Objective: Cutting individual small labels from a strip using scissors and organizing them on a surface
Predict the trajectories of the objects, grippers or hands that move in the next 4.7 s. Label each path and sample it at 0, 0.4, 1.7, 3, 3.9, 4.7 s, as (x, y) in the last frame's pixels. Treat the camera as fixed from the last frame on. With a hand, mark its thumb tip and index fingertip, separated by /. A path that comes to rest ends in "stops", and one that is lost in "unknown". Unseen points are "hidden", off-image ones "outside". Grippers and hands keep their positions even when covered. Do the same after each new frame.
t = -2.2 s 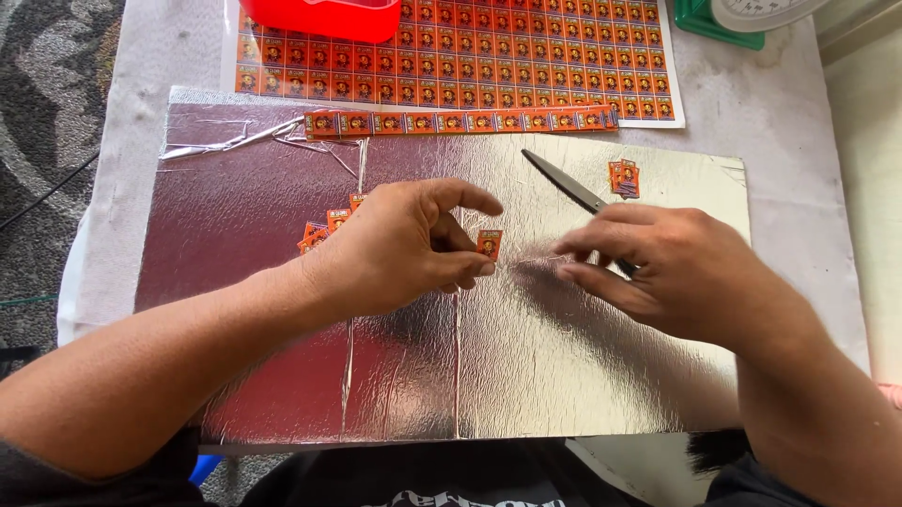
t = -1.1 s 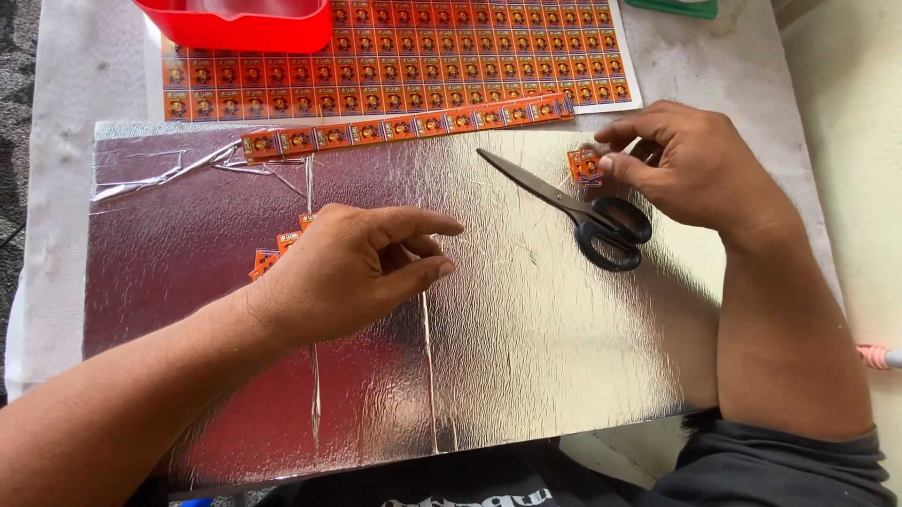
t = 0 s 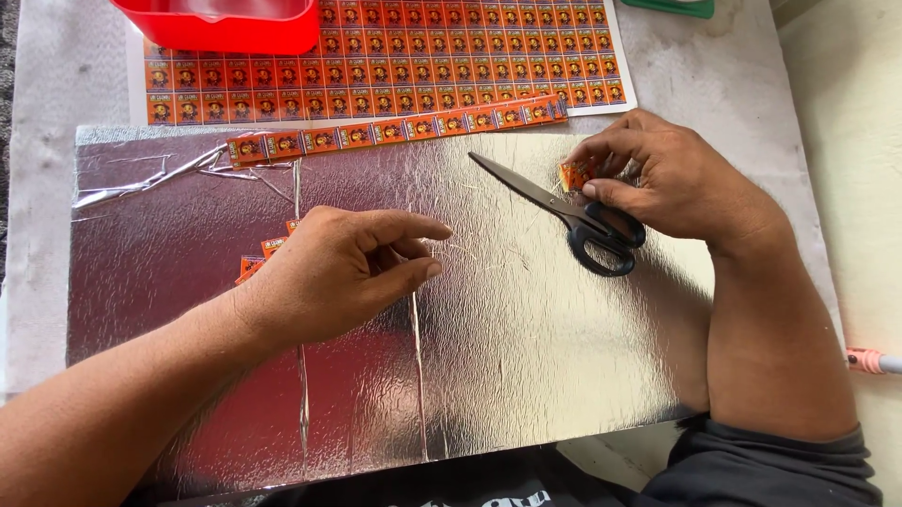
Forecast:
small stack of orange labels: (575, 175) (575, 174) (499, 256) (478, 251) (462, 247) (459, 249)
left hand: (436, 272)/(447, 241) (433, 271)/(447, 241) (466, 265)/(460, 261) (472, 275)/(461, 270) (464, 266)/(456, 254) (468, 280)/(454, 263)
right hand: (590, 192)/(573, 163) (587, 191)/(564, 158) (505, 266)/(510, 242) (485, 268)/(468, 223) (463, 276)/(481, 259) (457, 277)/(469, 262)

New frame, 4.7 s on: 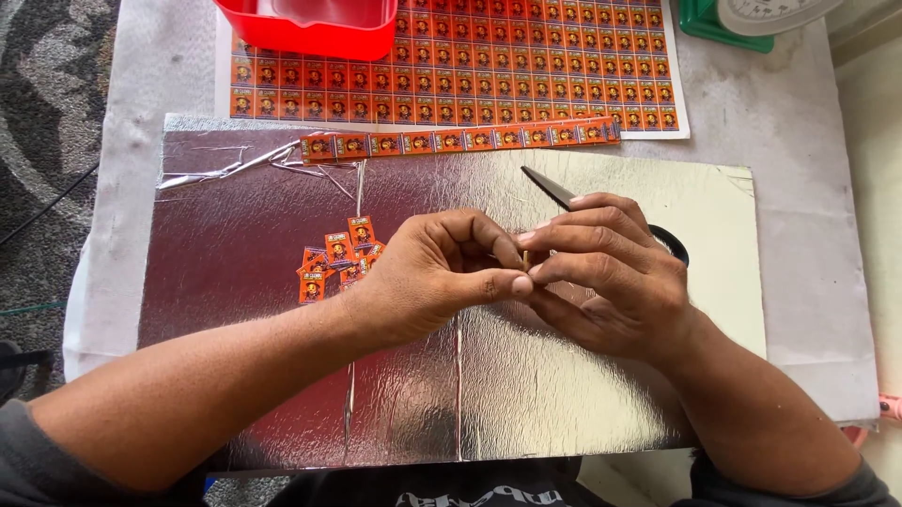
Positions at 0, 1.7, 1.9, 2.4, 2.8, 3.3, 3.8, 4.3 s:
small stack of orange labels: (526, 259) hidden hidden outside outside outside (537, 206) (522, 243)
left hand: (525, 289)/(512, 272) (529, 394)/(522, 368) (529, 391)/(521, 368) (524, 385)/(522, 365) (522, 381)/(517, 362) (527, 375)/(514, 349) (475, 185)/(481, 204) (515, 266)/(502, 244)

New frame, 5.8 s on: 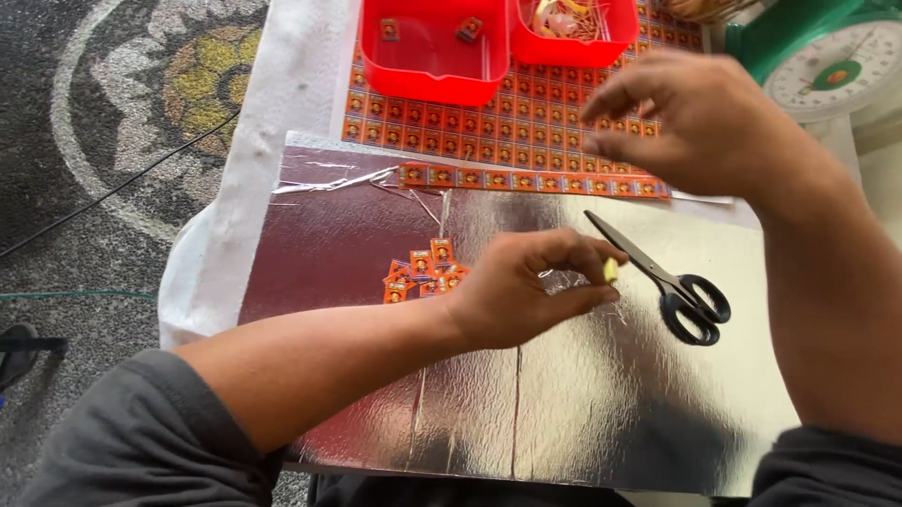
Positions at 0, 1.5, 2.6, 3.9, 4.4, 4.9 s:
small stack of orange labels: (610, 270) hidden hidden hidden hidden (611, 314)
left hand: (610, 295)/(593, 283) (591, 343)/(588, 331) (593, 340)/(593, 331) (592, 336)/(594, 327) (592, 339)/(592, 328) (601, 326)/(599, 320)
right hand: (586, 138)/(586, 116) (388, 30)/(391, 2) (413, 37)/(388, 18) (413, 44)/(407, 30) (411, 42)/(397, 30) (494, 43)/(490, 47)

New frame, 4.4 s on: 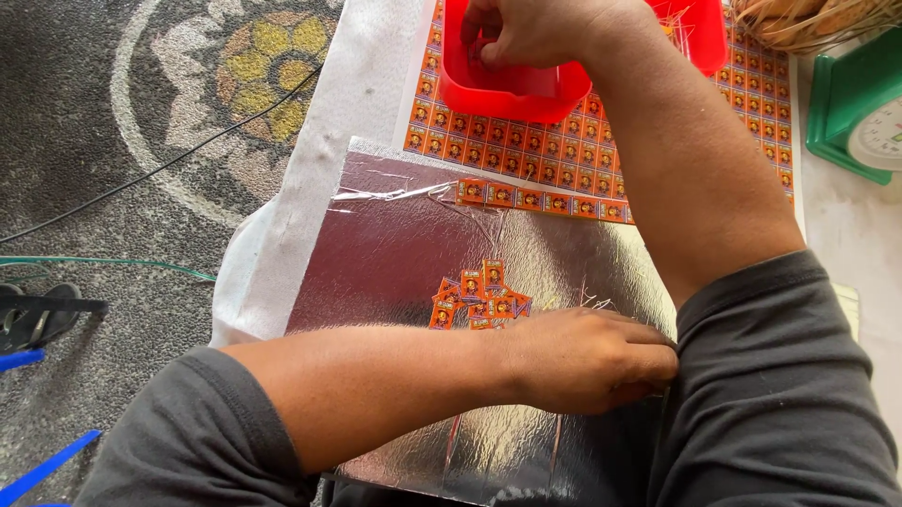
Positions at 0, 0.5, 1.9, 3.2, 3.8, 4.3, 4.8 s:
small stack of orange labels: hidden (685, 374) (675, 320) (663, 288) (664, 296) (662, 299) (661, 287)
thin stack of orange labels: (481, 51) hidden (685, 321) hidden hidden hidden hidden
left hand: (656, 394)/(655, 381) (672, 384)/(667, 376) (664, 343)/(648, 322) (654, 302)/(635, 289) (652, 315)/(634, 292) (644, 289)/(622, 283) (653, 311)/(630, 296)
right hand: (487, 57)/(472, 43) (588, 73)/(583, 76) (674, 338)/(678, 302) (646, 319)/(680, 304) (655, 328)/(686, 316) (650, 326)/(684, 323) (653, 313)/(682, 309)

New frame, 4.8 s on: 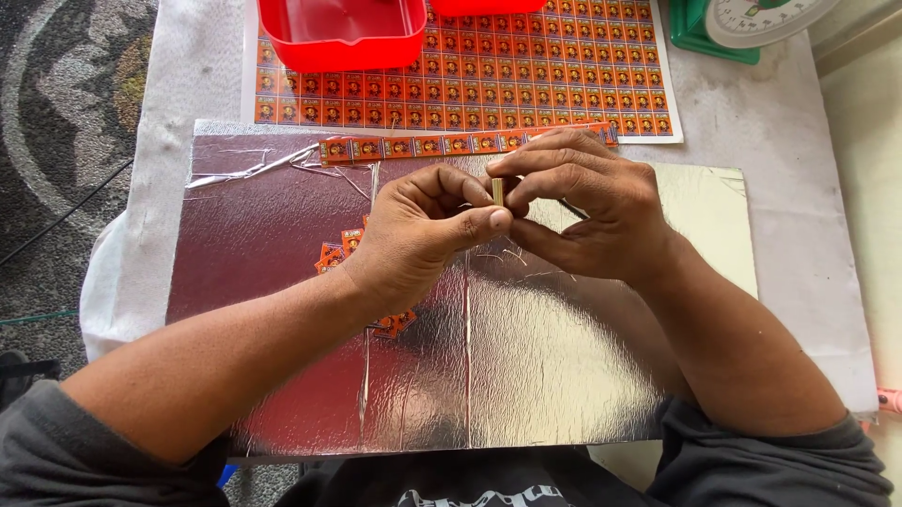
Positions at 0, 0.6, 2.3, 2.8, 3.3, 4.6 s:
small stack of orange labels: (498, 192) (490, 189) hidden hidden outside hidden
left hand: (501, 219)/(480, 209) (492, 201)/(475, 203) (521, 359)/(504, 343) (526, 362)/(508, 345) (525, 357)/(512, 338) (531, 355)/(510, 340)

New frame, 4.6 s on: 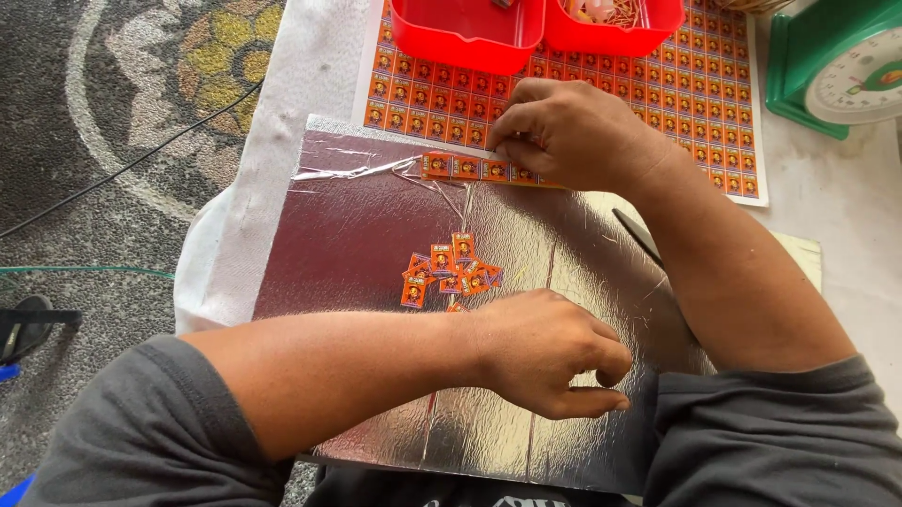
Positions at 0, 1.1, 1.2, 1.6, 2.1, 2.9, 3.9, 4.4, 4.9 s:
single orange label: hidden (565, 146) (563, 156) (558, 149) (534, 298) stops
left hand: (622, 404)/(595, 382) (650, 464)/(603, 431) (655, 485)/(598, 436) outside/(575, 468) outside/(570, 449) (632, 472)/(583, 434) (448, 174)/(482, 156) (455, 166)/(475, 160) (450, 169)/(475, 162)
right hand: (502, 151)/(491, 147) (542, 147)/(531, 143) (552, 170)/(531, 150) (538, 160)/(525, 149) (515, 147)/(490, 139) (595, 202)/(599, 164) (625, 285)/(612, 273) (479, 200)/(458, 175) (601, 294)/(579, 279)

